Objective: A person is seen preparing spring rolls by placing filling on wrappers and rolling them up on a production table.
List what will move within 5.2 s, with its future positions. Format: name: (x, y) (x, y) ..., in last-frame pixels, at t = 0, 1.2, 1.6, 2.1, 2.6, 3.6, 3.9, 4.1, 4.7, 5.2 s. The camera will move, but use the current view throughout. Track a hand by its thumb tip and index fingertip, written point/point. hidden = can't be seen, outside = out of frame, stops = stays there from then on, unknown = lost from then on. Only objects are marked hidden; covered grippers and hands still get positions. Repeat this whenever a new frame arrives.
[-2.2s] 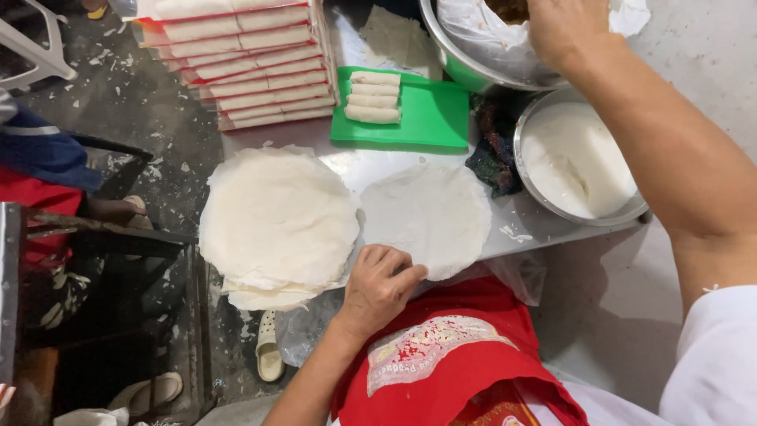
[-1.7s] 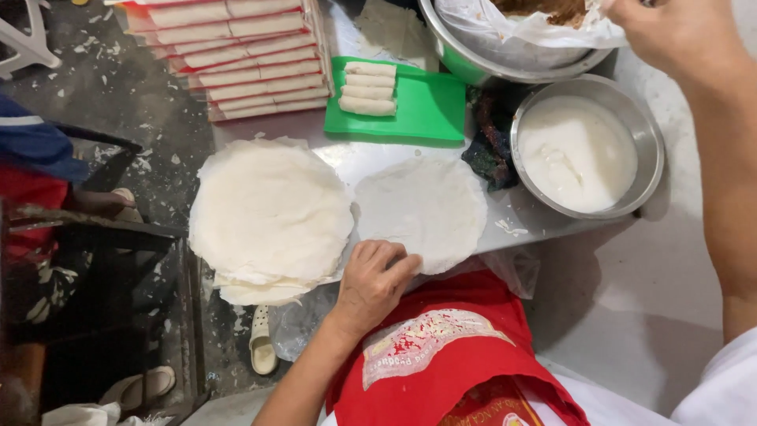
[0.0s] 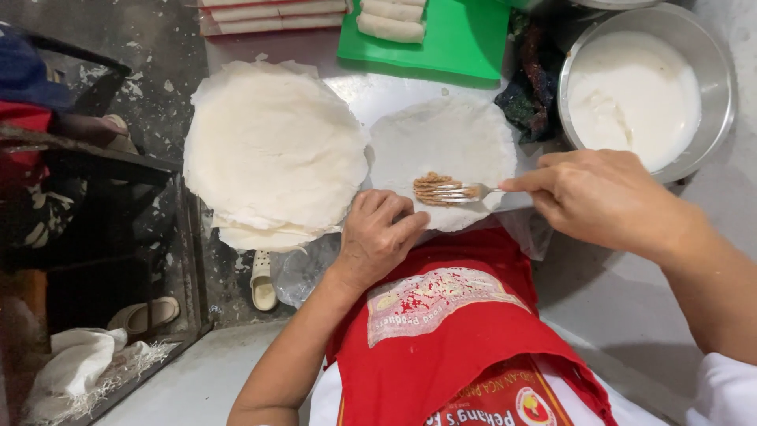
thin white spring roll wrapper: (442, 160) (461, 137) (444, 140) (443, 137) (447, 138) (440, 132) (439, 128) (440, 126) (440, 120) (440, 109)
left hand: (420, 210)/(421, 220) (429, 128)/(429, 117) (440, 180)/(442, 175) (447, 174)/(447, 168) (443, 168)/(472, 158) (429, 177)/(436, 168) (427, 152)/(424, 154) (428, 154)/(426, 154) (418, 142)/(419, 135) (411, 112)/(414, 116)
right hand: (540, 191)/(503, 187) (607, 27)/(610, 36) (449, 187)/(449, 181) (457, 168)/(458, 171) (504, 163)/(495, 159) (444, 173)/(440, 162) (444, 165)/(450, 157) (443, 148)/(447, 147) (451, 122)/(448, 127) (460, 105)/(453, 114)

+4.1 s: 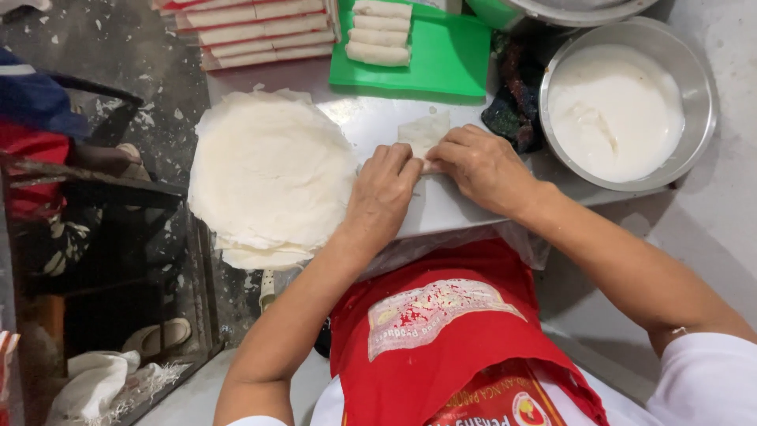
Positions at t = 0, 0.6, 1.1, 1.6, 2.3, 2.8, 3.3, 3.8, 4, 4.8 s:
thin white spring roll wrapper: (423, 143) (424, 138) (424, 127) (424, 115) (374, 56) (369, 68) (376, 62) stops
left hand: (415, 169)/(414, 170) (407, 159)/(406, 152) (399, 130)/(402, 135) (413, 130)/(404, 113) (319, 72)/(335, 63) (351, 70)/(343, 43) (360, 64)/(345, 39) (375, 65)/(367, 11) (370, 43)/outside (346, 79)/(359, 31)
right hand: (430, 163)/(434, 163) (437, 138)/(434, 143) (445, 122)/(439, 130) (436, 128)/(434, 108) (402, 63)/(402, 54) (395, 69)/(394, 21) (399, 63)/(395, 11) (396, 62)/(396, 14) (395, 62)/(399, 8) (393, 66)/outside

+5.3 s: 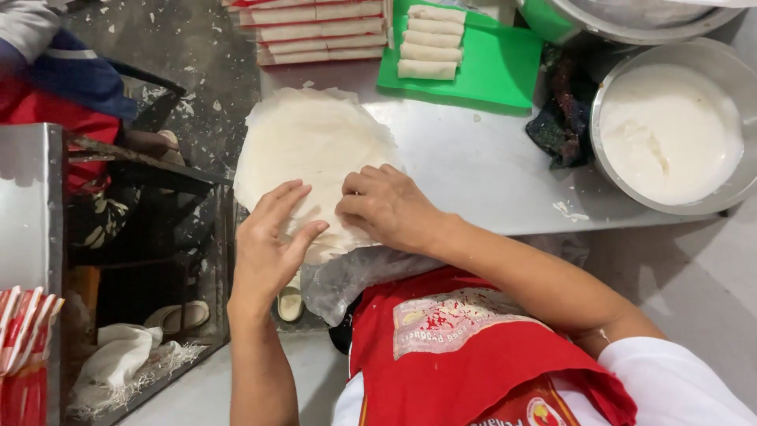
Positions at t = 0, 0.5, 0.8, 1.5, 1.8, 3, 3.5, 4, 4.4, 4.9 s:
thin white spring roll wrapper: (317, 166) (320, 160) (317, 155) (346, 174) (436, 162) (493, 162) (476, 161) (477, 175) (460, 204) (471, 210)
thin white spring roll wrapper: hidden hidden hidden hidden (412, 176) (438, 182) (444, 181) (444, 182) (437, 191) (441, 192)
left hand: (328, 223)/(310, 187) (320, 183)/(319, 179) (284, 162)/(250, 142) (370, 209)/(361, 155) (377, 182)/(381, 165) (411, 117)/(418, 98) (414, 137)/(424, 126) (451, 260)/(446, 253) (461, 228)/(408, 169) (437, 210)/(434, 180)
right hand: (343, 217)/(345, 214) (344, 197)/(348, 181) (352, 189)/(357, 185) (379, 167)/(355, 168) (474, 110)/(452, 113) (535, 101)/(525, 83) (503, 164)/(498, 157) (462, 216)/(461, 213) (471, 211)/(462, 210) (474, 184)/(475, 181)

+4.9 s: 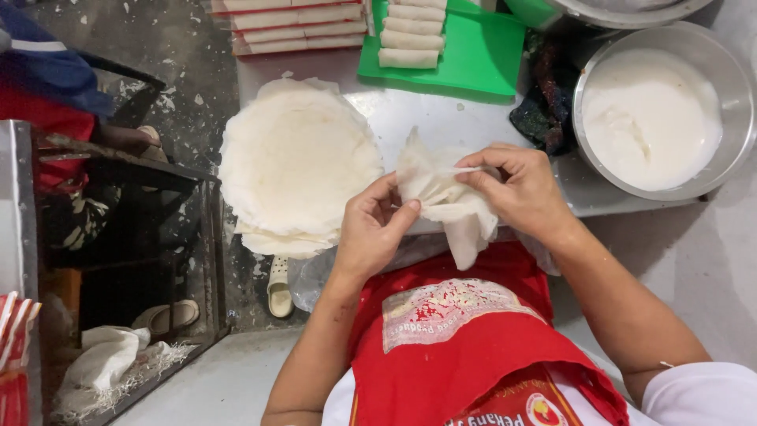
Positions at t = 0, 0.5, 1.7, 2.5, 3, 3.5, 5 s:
thin white spring roll wrapper: (455, 201) (460, 185) (485, 125) (468, 171) (463, 177) stops
thin white spring roll wrapper: (426, 183) (424, 162) (296, 142) (304, 159) stops
left hand: (422, 202)/(418, 171) (426, 167)/(423, 157) (246, 122)/(225, 84) (456, 221)/(449, 229) (451, 218)/(452, 225) (448, 222)/(452, 226) (454, 224)/(456, 231)
right hand: (458, 175)/(459, 171) (444, 181)/(452, 151) (540, 72)/(535, 54) (535, 186)/(533, 159) (498, 163)/(513, 113) (413, 182)/(427, 122) outside

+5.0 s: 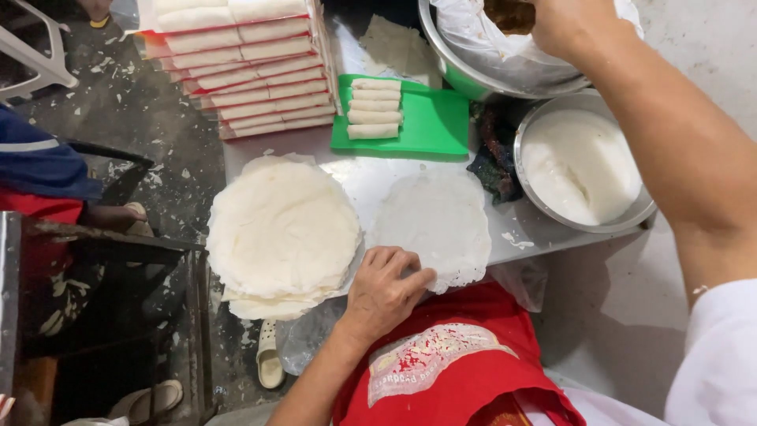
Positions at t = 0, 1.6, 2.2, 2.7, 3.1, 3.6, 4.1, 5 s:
thin white spring roll wrapper: (431, 230) (431, 230) (432, 221) (429, 227) (429, 227) (429, 227) (439, 208) (434, 210)
metal fork: hidden hidden (461, 253) (448, 253) (442, 244) hidden hidden hidden
left hand: (425, 270)/(427, 277) (422, 270)/(421, 273) (422, 249)/(417, 257) (416, 273)/(418, 278) (417, 271)/(417, 279) (422, 278)/(416, 283) (428, 231)/(416, 231) (427, 240)/(422, 239)
right hand: (554, 29)/(544, 10) (618, 46)/(636, 59) (505, 256)/(471, 251) (492, 253)/(464, 249) (483, 236)/(458, 240) unknown

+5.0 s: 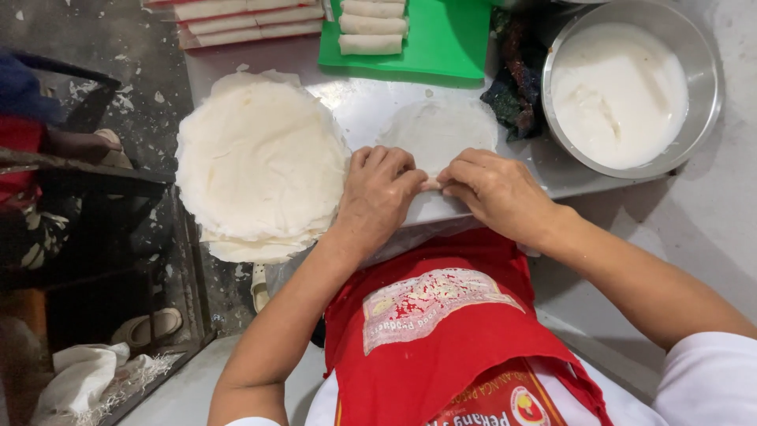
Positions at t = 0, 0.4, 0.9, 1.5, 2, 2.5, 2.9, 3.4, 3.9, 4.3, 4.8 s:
thin white spring roll wrapper: (438, 144) (441, 144) (426, 141) (430, 136) (430, 149) (431, 141) (434, 136) (431, 130) (436, 127) (434, 114) (435, 103)
left hand: (427, 180)/(422, 179) (436, 172)/(432, 166) (402, 176)/(414, 172) (409, 174)/(428, 155) (423, 181)/(429, 175) (419, 179)/(422, 170) (426, 168)/(421, 157) (414, 136)/(413, 142) (405, 140)/(411, 137) (402, 119)/(407, 117) (406, 119)/(413, 111)
right hand: (446, 185)/(445, 185) (469, 168)/(465, 156) (440, 168)/(425, 159) (438, 178)/(420, 186) (453, 125)/(410, 133) (435, 189)/(437, 174) (438, 156)/(442, 160) (436, 147)/(436, 140) (450, 137)/(444, 134) (459, 109)/(448, 118) (451, 110)/(446, 105)

